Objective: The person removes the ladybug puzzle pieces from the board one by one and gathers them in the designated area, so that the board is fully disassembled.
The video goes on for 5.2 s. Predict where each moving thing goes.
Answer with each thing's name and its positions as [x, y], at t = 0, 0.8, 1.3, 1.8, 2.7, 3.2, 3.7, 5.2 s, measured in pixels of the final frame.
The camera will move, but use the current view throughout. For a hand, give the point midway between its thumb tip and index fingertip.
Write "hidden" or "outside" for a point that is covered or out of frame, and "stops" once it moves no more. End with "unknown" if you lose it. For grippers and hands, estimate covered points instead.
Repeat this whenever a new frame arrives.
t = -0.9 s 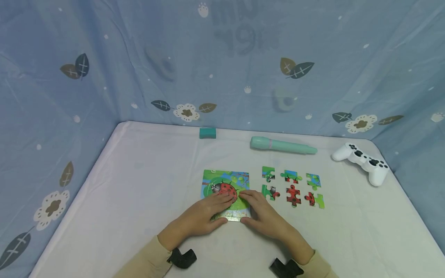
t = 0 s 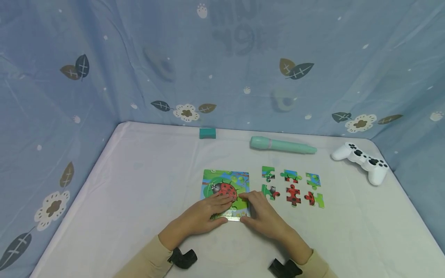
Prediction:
green and white corner puzzle piece: [241, 211] [249, 202] [295, 208] [321, 220] stops
right hand: [240, 209] [252, 202] [297, 209] [324, 220] [322, 221] [317, 214] [261, 204] [224, 210]

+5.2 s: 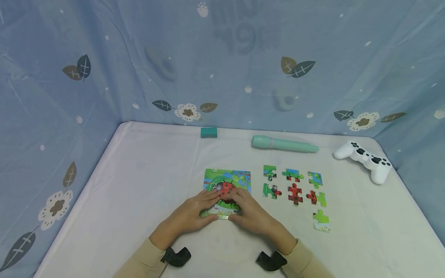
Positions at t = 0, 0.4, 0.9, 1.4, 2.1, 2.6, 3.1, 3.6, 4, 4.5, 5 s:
green edge puzzle piece with ladybug legs: [225, 208] [231, 202] [258, 199] [292, 211] [297, 217] stops
left hand: [220, 209] [220, 209] [220, 209] [220, 209] [220, 208] [220, 208] [219, 207] [211, 203] stops
right hand: [226, 209] [232, 203] [259, 201] [293, 213] [298, 220] [299, 215] [277, 212] [237, 208] [215, 204] stops

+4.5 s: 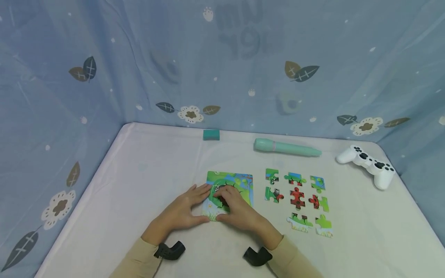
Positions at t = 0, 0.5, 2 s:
grassy corner puzzle piece: [213, 212] [213, 211] [256, 201]
right hand: [215, 208] [215, 208] [260, 201]

